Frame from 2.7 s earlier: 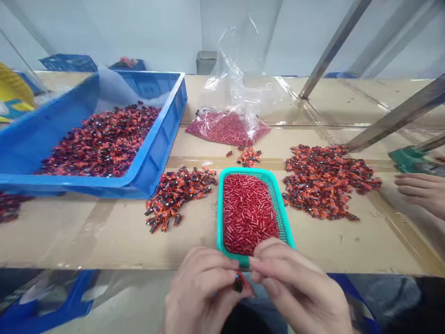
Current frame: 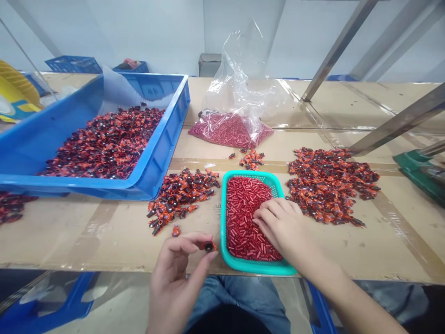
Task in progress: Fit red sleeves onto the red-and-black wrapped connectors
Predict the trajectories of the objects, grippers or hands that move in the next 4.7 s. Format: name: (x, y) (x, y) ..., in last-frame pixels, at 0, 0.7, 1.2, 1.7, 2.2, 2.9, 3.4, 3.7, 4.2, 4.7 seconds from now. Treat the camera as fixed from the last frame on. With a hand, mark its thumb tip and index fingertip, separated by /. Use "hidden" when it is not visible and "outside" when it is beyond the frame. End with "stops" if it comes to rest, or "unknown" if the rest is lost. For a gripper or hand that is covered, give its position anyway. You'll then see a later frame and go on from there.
red-and-black connector: (209, 246) (238, 269) (245, 276) (263, 292) hidden hidden hidden hidden hidden hidden
red-and-black connector: (176, 231) (176, 231) (176, 231) (176, 231) (185, 241) (205, 263) (220, 272) (231, 280) (237, 280) (249, 312)
left hand: (208, 251)/(197, 255) (226, 271)/(226, 294) (230, 273)/(226, 317) unknown
right hand: (258, 216)/(256, 220) (248, 269)/(249, 278) (244, 282)/(249, 276) (265, 294)/(241, 282) (310, 186)/(326, 178) (258, 213)/(254, 214) (252, 253)/(251, 252) (239, 287)/(241, 288) (246, 279)/(252, 288) outside/(229, 297)

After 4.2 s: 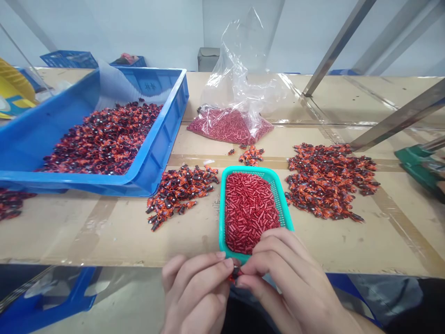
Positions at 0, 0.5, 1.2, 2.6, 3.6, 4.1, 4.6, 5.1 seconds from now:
red-and-black connector: (234, 274) (245, 304) hidden hidden hidden hidden hidden hidden
red-and-black connector: hidden hidden hidden (219, 242) (233, 265) (244, 287) (256, 309) hidden
red-and-black connector: hidden hidden hidden (193, 204) (193, 204) (193, 204) (193, 204) (199, 211)
left hand: (217, 267)/(225, 303) (234, 279)/(234, 290) (187, 214)/(188, 207) (221, 246)/(210, 237) (231, 269)/(216, 272) (239, 284)/(232, 327) (258, 295)/(262, 296) (191, 213)/(200, 205)
right hand: (243, 272)/(249, 282) (255, 330)/(226, 290) (317, 183)/(324, 182) (253, 208)/(252, 209) (256, 275)/(246, 269) (245, 302)/(247, 276) (268, 316)/(244, 308) (310, 179)/(318, 173)

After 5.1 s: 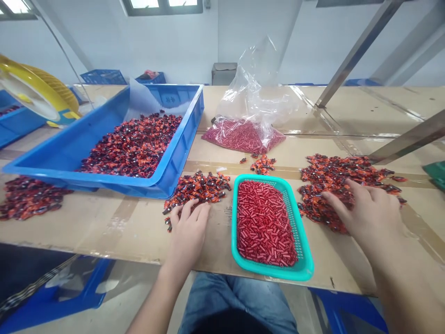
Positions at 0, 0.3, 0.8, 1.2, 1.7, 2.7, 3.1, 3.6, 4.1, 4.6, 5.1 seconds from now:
red-and-black connector: (215, 214) (218, 218) (231, 234) (252, 260) (260, 273) (276, 283) hidden hidden hidden hidden hidden
red-and-black connector: hidden hidden hidden hidden hidden hidden hidden (226, 203) (244, 243) (261, 274) (277, 238)
left hand: (205, 216)/(213, 209) (212, 222)/(219, 216) (230, 240)/(224, 234) (247, 272)/(240, 264) (243, 281)/(234, 291) unknown
right hand: (326, 190)/(334, 185) (264, 231)/(257, 219) (265, 225)/(256, 218) (259, 289)/(270, 279) (253, 301)/(275, 295) (284, 303)/(261, 310) (320, 193)/(326, 187) (259, 225)/(253, 222) (263, 245)/(266, 246) (255, 289)/(258, 264) (275, 242)/(267, 235)

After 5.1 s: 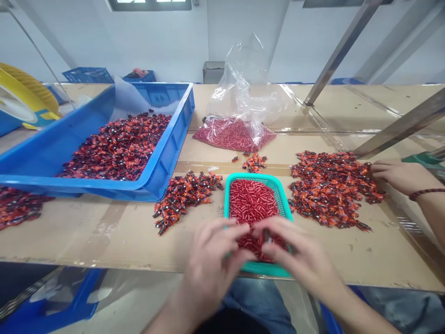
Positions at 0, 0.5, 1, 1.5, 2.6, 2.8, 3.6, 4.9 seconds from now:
red-and-black connector: hidden hidden (220, 230) (234, 259) hidden hidden hidden hidden
red-and-black connector: hidden hidden hidden hidden hidden hidden (224, 234) (276, 297)
left hand: (240, 243)/(243, 233) (207, 203)/(215, 207) (219, 229)/(222, 220) (243, 268)/(221, 252) (214, 190)/(223, 188) (224, 186)/(225, 183) (225, 233)/(206, 231) (277, 299)/(249, 292)
right hand: (265, 241)/(257, 234) (277, 207)/(271, 196) (253, 219)/(250, 224) (248, 268)/(251, 266) (304, 188)/(304, 178) (274, 205)/(270, 194) (252, 246)/(253, 246) outside/(254, 291)

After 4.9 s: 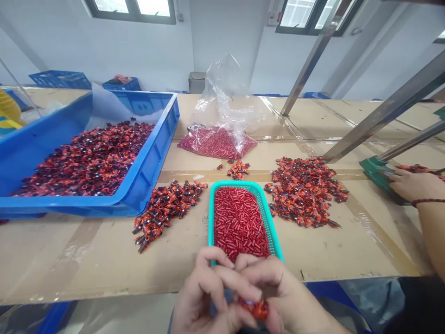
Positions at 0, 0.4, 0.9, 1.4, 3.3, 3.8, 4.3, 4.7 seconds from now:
teal basket of red sleeves: (243, 229) (241, 230) (239, 233) (236, 236) (245, 226) stops
red-and-black connector: hidden hidden hidden hidden (232, 260) (247, 283) (248, 283) hidden
left hand: (256, 309)/(231, 305) (221, 233)/(209, 227) unknown
right hand: outside/(236, 304) (282, 199)/(283, 189) (248, 195)/(243, 186) (260, 201)/(259, 193) (241, 260)/(241, 262) (255, 290)/(232, 288) (253, 284)/(242, 307) (281, 210)/(277, 203)

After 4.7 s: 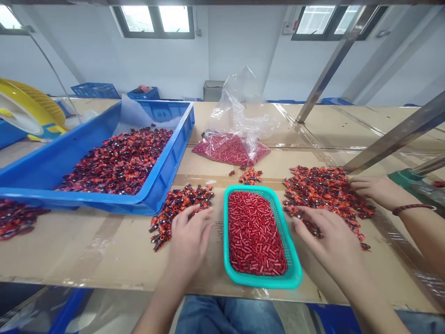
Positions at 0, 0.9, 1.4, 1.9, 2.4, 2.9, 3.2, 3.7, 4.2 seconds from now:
red-and-black connector: hidden (209, 224) (234, 259) (245, 269) (264, 318) hidden hidden hidden hidden
left hand: (210, 221)/(214, 212) (203, 225)/(199, 225) (220, 264)/(215, 282) (225, 273)/(224, 307) (240, 303)/(250, 303) (214, 222)/(221, 221) (205, 208)/(211, 212) (203, 213)/(210, 217) (218, 232)/(215, 239)
right hand: (296, 220)/(292, 213) (257, 231)/(252, 231) (249, 264)/(246, 261) (255, 272)/(252, 271) outside/(243, 331) (288, 224)/(283, 216) (290, 216)/(292, 200) (256, 227)/(254, 234) (254, 255)/(260, 255)

